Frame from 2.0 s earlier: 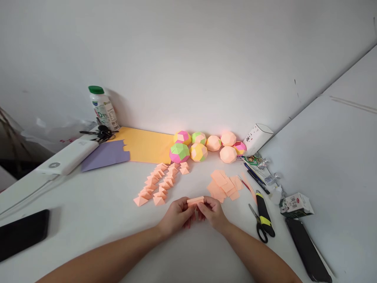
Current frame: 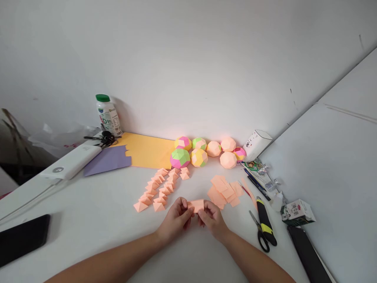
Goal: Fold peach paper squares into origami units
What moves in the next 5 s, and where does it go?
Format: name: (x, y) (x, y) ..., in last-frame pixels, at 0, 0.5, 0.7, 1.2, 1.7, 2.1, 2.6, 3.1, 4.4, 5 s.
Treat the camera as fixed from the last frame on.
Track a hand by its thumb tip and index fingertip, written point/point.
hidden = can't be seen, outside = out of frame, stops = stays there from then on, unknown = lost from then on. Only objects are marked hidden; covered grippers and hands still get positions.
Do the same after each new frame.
peach origami paper: (197, 206) (198, 207) (199, 211) (197, 217) (198, 217) (196, 216) (196, 218) (195, 211) stops
left hand: (194, 204)/(185, 209) (195, 204)/(198, 204) (198, 208)/(199, 215) (199, 211)/(191, 217) (198, 212)/(194, 214) (197, 209)/(194, 206) (196, 209)/(195, 212) (197, 212)/(200, 207) (198, 211)/(195, 227) (196, 210)/(196, 211)
right hand: (199, 210)/(201, 214) (203, 208)/(199, 202) (203, 205)/(200, 209) (198, 212)/(201, 217) (198, 211)/(200, 216) (199, 211)/(201, 216) (198, 210)/(200, 216) (200, 209)/(198, 212) stops

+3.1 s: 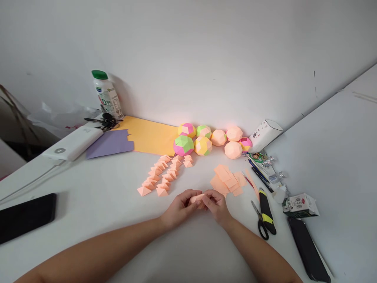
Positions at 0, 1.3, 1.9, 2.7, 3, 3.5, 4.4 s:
left hand: (200, 200)/(204, 195) (202, 199)/(198, 214) (199, 198)/(199, 199) (200, 198)/(201, 197) (198, 197)/(199, 194) (198, 195)/(197, 190) (200, 195)/(195, 202)

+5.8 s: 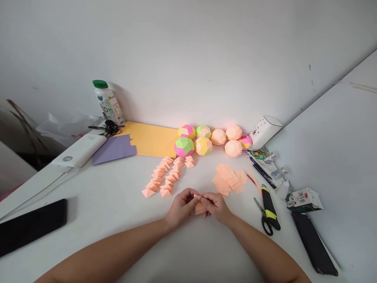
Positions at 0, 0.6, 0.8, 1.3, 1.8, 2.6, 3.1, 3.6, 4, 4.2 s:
left hand: (201, 194)/(198, 199) (201, 194)/(196, 197) (201, 194)/(195, 197) (201, 194)/(197, 197) (201, 195)/(197, 198) (201, 195)/(196, 200) (195, 188)/(191, 195) (198, 192)/(195, 199) stops
right hand: (201, 199)/(195, 201) (201, 199)/(196, 197) (201, 199)/(195, 197) (201, 199)/(194, 198) (202, 198)/(196, 197) (201, 198)/(196, 198) (202, 198)/(197, 197) (202, 198)/(199, 197) (203, 198)/(203, 202) (203, 197)/(204, 202)

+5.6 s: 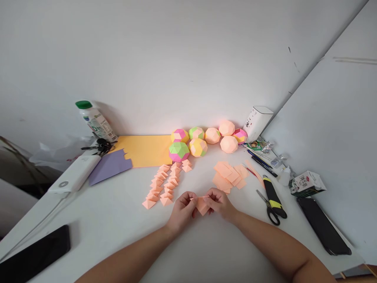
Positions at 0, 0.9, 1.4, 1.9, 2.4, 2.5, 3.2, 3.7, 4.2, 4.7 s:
left hand: (199, 197)/(196, 202) (197, 196)/(193, 194) (200, 202)/(200, 194) (200, 202)/(200, 192) (201, 200)/(203, 200) stops
right hand: (205, 198)/(207, 202) (204, 197)/(204, 195) (203, 201)/(201, 193) (204, 200)/(206, 202) (204, 198)/(208, 196) (204, 198)/(207, 194) (205, 197)/(206, 199) (205, 196)/(206, 199) (208, 191)/(208, 199) (206, 195)/(205, 198)

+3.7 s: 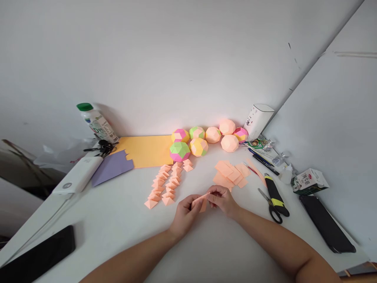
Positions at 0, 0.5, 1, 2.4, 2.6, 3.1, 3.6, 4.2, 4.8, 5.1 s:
peach origami paper: (202, 201) (202, 201) (203, 201) (203, 209) (204, 212) (207, 210) (205, 210) (203, 200) (203, 201) (207, 206)
left hand: (203, 199)/(205, 201) (202, 199)/(205, 201) (203, 197)/(204, 200) (203, 199)/(201, 205) (205, 201)/(201, 208) (205, 199)/(202, 204) (203, 201)/(198, 206) (198, 193)/(200, 199) (198, 196)/(198, 191) (204, 200)/(204, 194)
right hand: (206, 195)/(208, 198) (210, 190)/(210, 198) (207, 194)/(206, 197) (204, 200)/(204, 203) (204, 202)/(206, 204) (208, 200)/(210, 201) (212, 201)/(212, 200) (206, 194)/(211, 198) stops

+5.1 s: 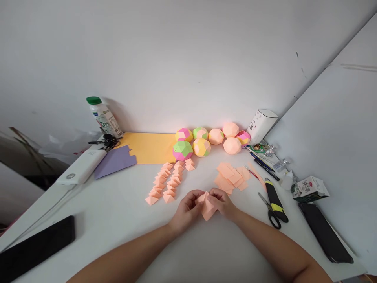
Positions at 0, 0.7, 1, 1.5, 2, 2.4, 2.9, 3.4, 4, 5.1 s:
peach origami paper: (207, 206) (204, 200) (203, 196) (204, 201) (203, 199) (204, 198) (203, 199) stops
left hand: (205, 200)/(204, 195) (208, 203)/(205, 201) (206, 199)/(202, 204) (204, 200)/(202, 197) (204, 200)/(205, 191) (205, 200)/(209, 193) (207, 202)/(211, 201) (206, 200)/(202, 214) stops
right hand: (208, 196)/(214, 202) (207, 196)/(213, 199) (207, 194)/(210, 199) (204, 201)/(209, 204) (206, 197)/(210, 203) (207, 197)/(203, 204) (207, 196)/(210, 198) (207, 195)/(206, 196) (207, 196)/(208, 199) (209, 194)/(211, 198)

